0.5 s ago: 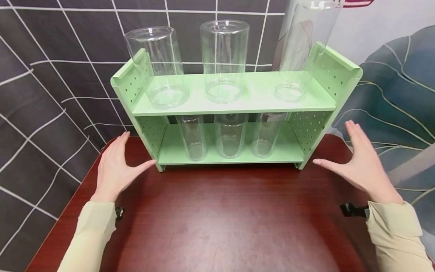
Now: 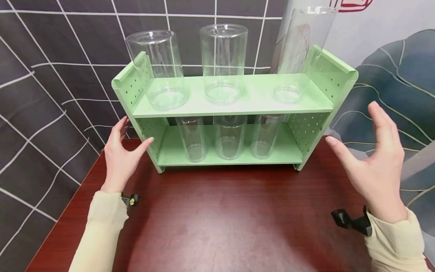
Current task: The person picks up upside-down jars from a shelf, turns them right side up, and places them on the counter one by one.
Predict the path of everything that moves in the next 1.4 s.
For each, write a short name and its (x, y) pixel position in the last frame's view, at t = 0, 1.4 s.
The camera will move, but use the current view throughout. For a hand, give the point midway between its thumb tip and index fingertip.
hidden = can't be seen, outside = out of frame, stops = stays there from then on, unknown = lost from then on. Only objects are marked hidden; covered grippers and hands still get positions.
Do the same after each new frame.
right hand: (353, 120) (314, 19)

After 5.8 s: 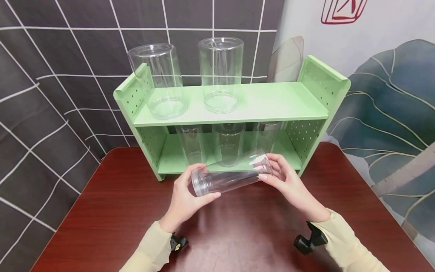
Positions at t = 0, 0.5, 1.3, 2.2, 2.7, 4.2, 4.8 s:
slim clear plastic jar: (232, 175) (198, 184) (162, 176) (115, 158) (123, 158) (128, 158) (128, 158)
left hand: (215, 180) (191, 168) (154, 163) (103, 148) (113, 148) (140, 99) (202, 89)
right hand: (265, 168) (271, 162) (327, 124) (323, 126) (322, 129) stops

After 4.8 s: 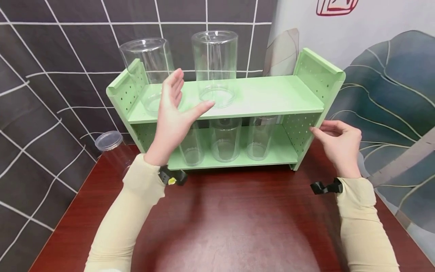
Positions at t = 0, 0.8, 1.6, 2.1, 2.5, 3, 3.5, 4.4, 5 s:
wide clear plastic jar: (215, 68) (215, 69) (213, 70) (211, 69) (220, 84) (235, 115) (238, 149) (248, 185) (248, 183)
left hand: (196, 84) (213, 84) (212, 86) (212, 90) (223, 104) (235, 136) (239, 163) (237, 189) (239, 186)
right hand: (319, 126) (319, 126) (319, 127) (319, 127) (319, 127) (319, 127) (319, 128) (327, 122) (258, 174)

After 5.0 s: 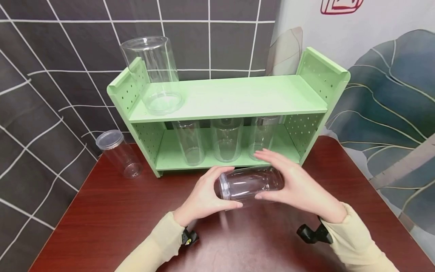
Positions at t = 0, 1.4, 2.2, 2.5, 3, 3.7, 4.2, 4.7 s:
wide clear plastic jar: (250, 184) (244, 190) (247, 182) (255, 176) (274, 161) (323, 143) (361, 130) (358, 129)
left hand: (241, 187) (208, 161) (137, 131) (140, 129) (136, 127) stops
right hand: (260, 175) (250, 192) (256, 183) (261, 180) (281, 166) (328, 149) (367, 137) (366, 134)

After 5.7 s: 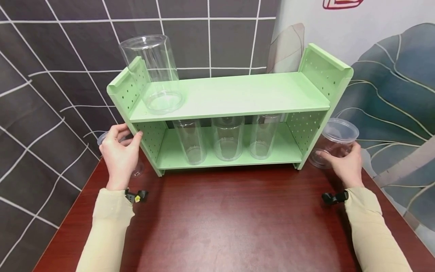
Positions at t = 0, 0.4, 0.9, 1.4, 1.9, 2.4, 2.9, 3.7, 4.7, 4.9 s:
wide clear plastic jar: (154, 74) (154, 74) (154, 74) (154, 74) (154, 74) (154, 74) (154, 74) (162, 67) (212, 62) (225, 63)
right hand: (337, 146) (346, 141) (365, 125) (338, 117) (260, 99) (197, 70) (166, 83) (170, 81) (218, 78) (231, 79)

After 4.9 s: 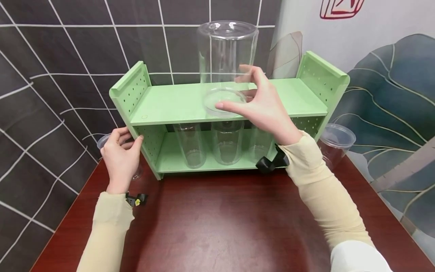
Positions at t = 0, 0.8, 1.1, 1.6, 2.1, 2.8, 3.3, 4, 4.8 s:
wide clear plastic jar: (226, 68) (257, 96) (258, 112) (251, 136) (241, 162) (239, 177) (233, 183) (226, 186) (201, 174)
left hand: (138, 131) (138, 131) (138, 131) (138, 131) (137, 132) (137, 137) (218, 174) (225, 187) (201, 181)
right hand: (232, 84) (259, 113) (261, 127) (259, 159) (249, 173) (251, 179) (246, 182) (230, 183) (292, 136)

